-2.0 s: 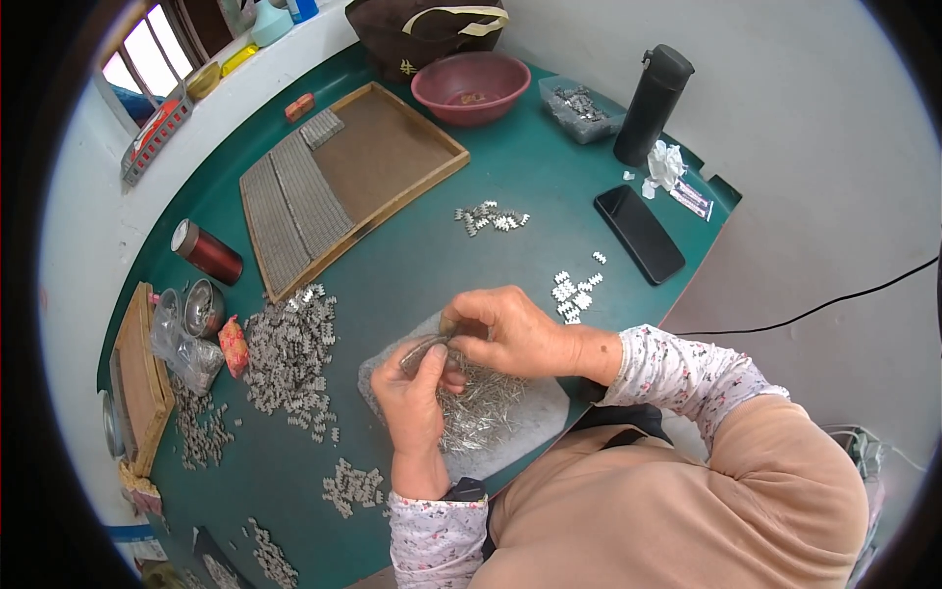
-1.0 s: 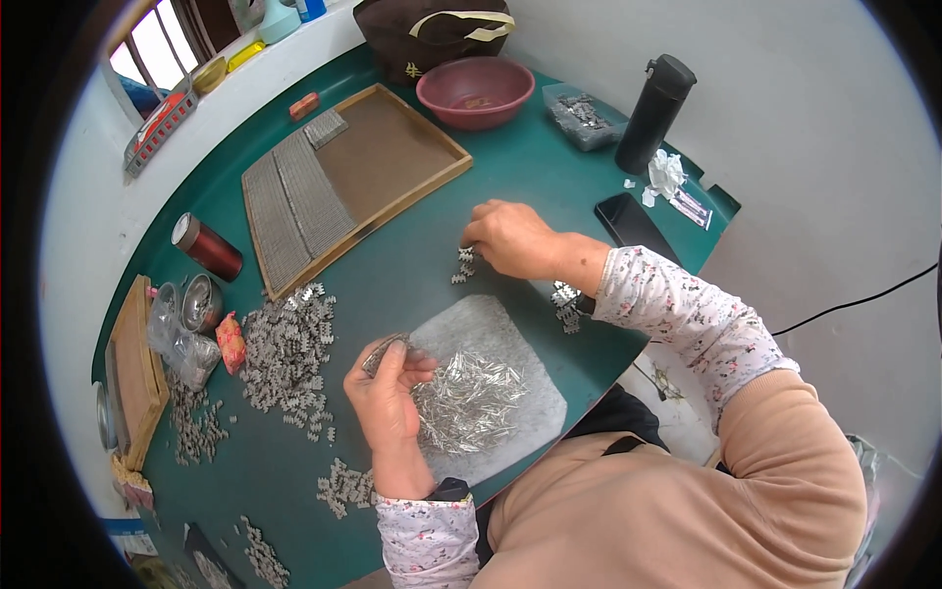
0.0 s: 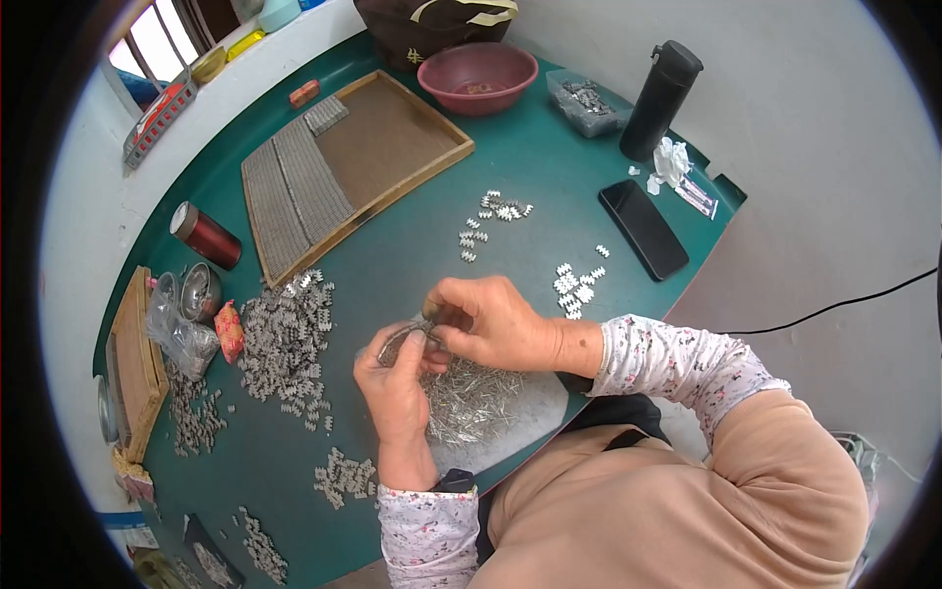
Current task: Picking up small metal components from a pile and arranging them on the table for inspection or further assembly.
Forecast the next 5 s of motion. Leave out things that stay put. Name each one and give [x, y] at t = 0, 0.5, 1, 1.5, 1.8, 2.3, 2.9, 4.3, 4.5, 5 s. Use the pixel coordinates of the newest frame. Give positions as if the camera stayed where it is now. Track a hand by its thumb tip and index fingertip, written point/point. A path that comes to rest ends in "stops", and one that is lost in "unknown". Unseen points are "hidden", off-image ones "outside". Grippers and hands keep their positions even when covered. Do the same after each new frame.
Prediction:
long silver metal link watch band: [402, 333] [384, 335] [385, 336] [401, 340] [414, 339] stops
left hand: [417, 331]/[419, 323] [399, 332]/[402, 327] [404, 332]/[406, 326] [422, 336]/[426, 328] [435, 342]/[436, 330] stops
right hand: [442, 331]/[436, 311] [467, 303]/[455, 294] [461, 336]/[450, 326] [466, 319]/[457, 305] [452, 319]/[446, 312] [451, 323]/[453, 321] [451, 326]/[445, 315] [454, 331]/[456, 321] stops

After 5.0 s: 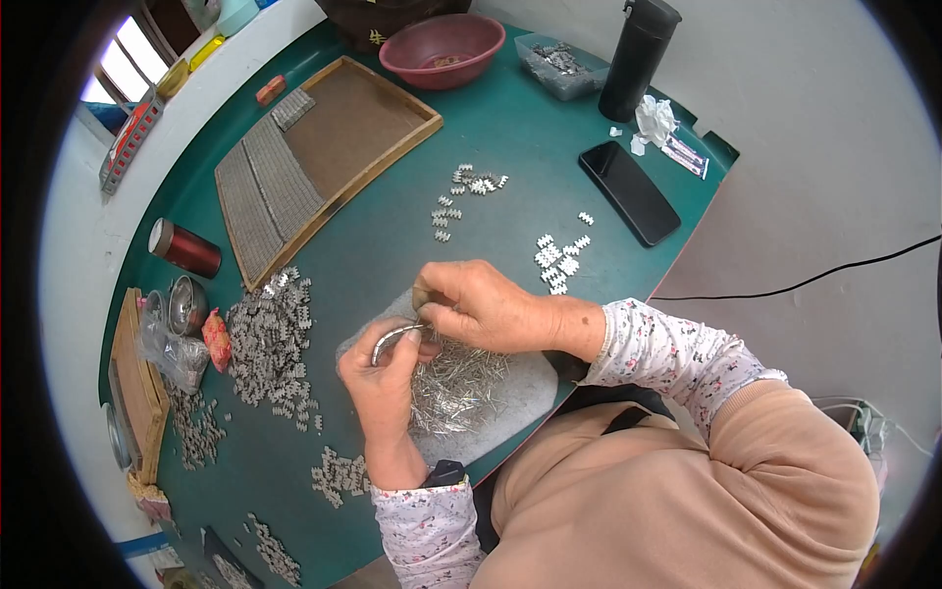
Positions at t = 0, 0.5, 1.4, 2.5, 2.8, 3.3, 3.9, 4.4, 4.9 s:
long silver metal link watch band: [395, 333] [396, 336] [367, 331] [412, 333] [414, 339] [420, 340] [398, 345] [394, 338] [388, 339]
left hand: [410, 332]/[416, 322] [414, 335]/[416, 323] [384, 324]/[388, 322] [433, 332]/[437, 333] [436, 335]/[441, 335] [441, 332]/[445, 332] [426, 340]/[430, 342] [418, 331]/[418, 324] [409, 319]/[422, 326]
right hand: [430, 313]/[432, 302] [428, 321]/[431, 307] [457, 325]/[453, 317] [451, 311]/[438, 303] [451, 318]/[434, 311] [445, 331]/[434, 316] [449, 353]/[427, 326] [445, 345]/[415, 315] [440, 335]/[409, 316]

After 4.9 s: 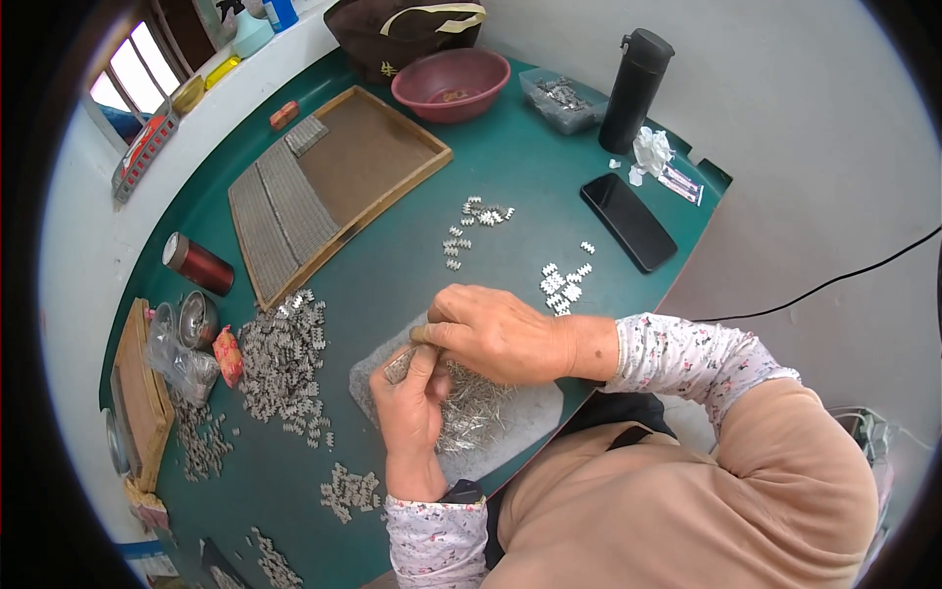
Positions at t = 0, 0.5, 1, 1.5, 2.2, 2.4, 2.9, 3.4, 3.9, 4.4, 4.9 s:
long silver metal link watch band: [402, 361] [404, 359] [390, 352] [389, 353] [388, 356] [392, 356] [397, 356] [388, 358] [365, 358] [380, 358] [408, 356]
small silver metal link: [453, 264] [453, 264] [446, 260] [447, 261] [460, 301] [448, 307] [429, 339] hidden hidden hidden hidden
left hand: [422, 343]/[434, 349] [413, 338]/[436, 351] [399, 337]/[405, 345] [413, 343]/[414, 339] [412, 345]/[412, 342] [418, 345]/[416, 341] [424, 350]/[422, 341] [410, 352]/[411, 347] [386, 349]/[388, 344] [402, 352]/[403, 344] [429, 356]/[430, 344]
right hand: [451, 357]/[423, 339] [458, 359]/[438, 335] [454, 268]/[457, 256] [460, 264]/[453, 258] [473, 304]/[473, 295] [461, 315]/[458, 301] [443, 344]/[437, 328] [460, 321]/[449, 310] [450, 344]/[442, 337] [453, 339]/[441, 329] [452, 338]/[435, 336]

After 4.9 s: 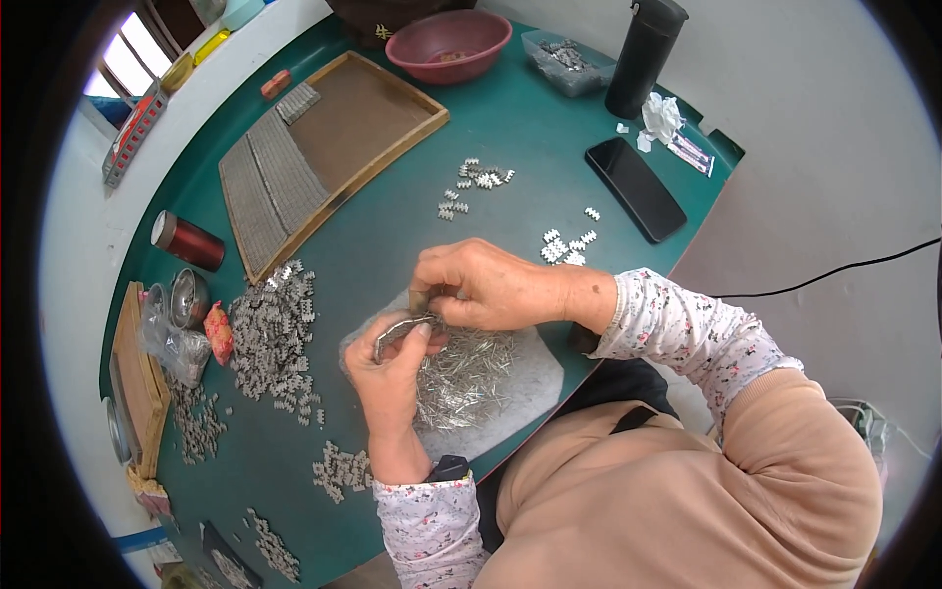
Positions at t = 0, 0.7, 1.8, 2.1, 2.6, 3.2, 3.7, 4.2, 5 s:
long silver metal link watch band: [399, 327] [407, 335] [393, 328] [391, 331] [378, 341] [375, 338] [392, 330] [388, 327] [376, 334]
small shiny metal link: [592, 214] [592, 214] [592, 214] [592, 214] [592, 214] [581, 203] [439, 313] hidden hidden
right hand: [446, 307]/[428, 305] [444, 327]/[434, 313] [439, 329]/[425, 297] [441, 330]/[424, 300] [469, 322]/[455, 295] [588, 215]/[587, 206] [449, 315]/[444, 300] [488, 295]/[474, 284] [500, 309]/[493, 302]

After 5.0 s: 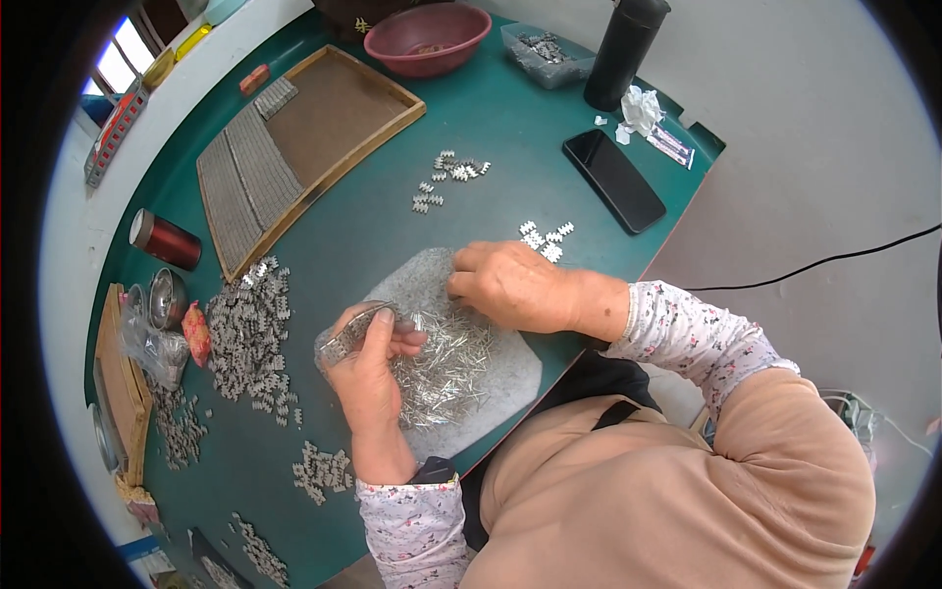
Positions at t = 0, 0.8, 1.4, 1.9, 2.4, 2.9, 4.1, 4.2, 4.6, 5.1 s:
long silver metal link watch band: [350, 330] [372, 325] [374, 330] [370, 329] [354, 328] [326, 246] [312, 202] stops
left hand: [385, 311]/[389, 306] [403, 318]/[408, 309] [409, 317]/[413, 308] [403, 318]/[410, 311] [379, 311]/[388, 305] [315, 266]/[318, 269] [244, 392]/[241, 410] [261, 431]/[262, 447] [343, 484]/[333, 484] [348, 476]/[339, 473]
right hand: [476, 302]/[469, 296] [422, 295]/[414, 276] [413, 295]/[411, 288] [417, 322]/[419, 303] [405, 314]/[404, 296] [358, 221]/[351, 212] [335, 335]/[326, 328] [349, 391]/[340, 388] [356, 441]/[350, 437] [353, 442]/[338, 434]

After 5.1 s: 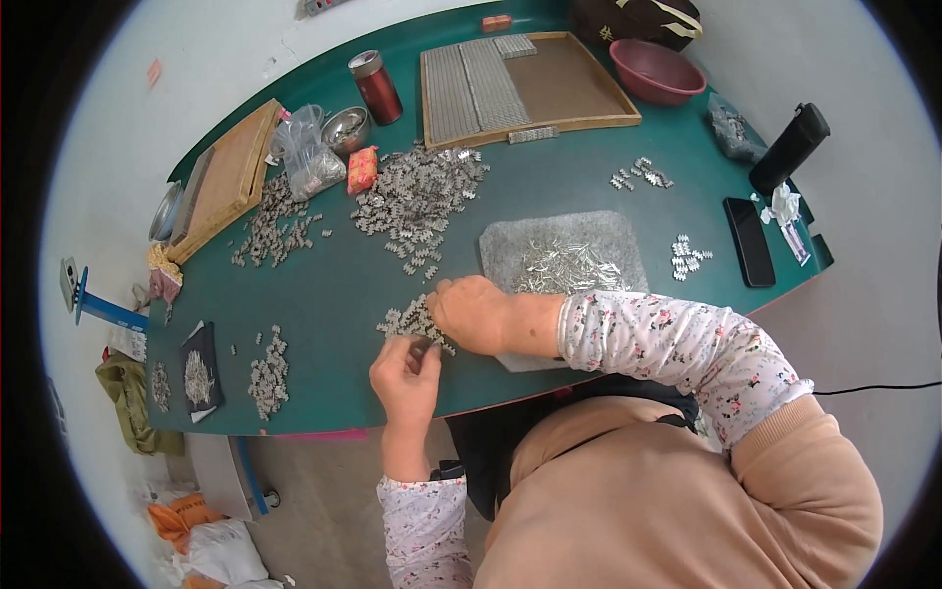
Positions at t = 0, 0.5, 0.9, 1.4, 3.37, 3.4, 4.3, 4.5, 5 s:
short silver watch band section: hidden [423, 302] [413, 299] [433, 279] [403, 289] [397, 289] [405, 288] [411, 285] [421, 288]
left hand: [431, 349]/[427, 341] [422, 304]/[434, 305] [400, 300]/[418, 295] [439, 280]/[446, 284] [413, 288]/[419, 288] [406, 288]/[413, 288] [409, 287]/[413, 287] [413, 286]/[417, 285] [422, 292]/[429, 288]
right hand: [456, 325]/[446, 312] [448, 273]/[440, 266] [447, 284]/[437, 276] [525, 243]/[508, 241] [427, 257]/[422, 250] [426, 262]/[422, 254] [434, 277]/[444, 265] [430, 287]/[434, 273] [445, 276]/[436, 266]

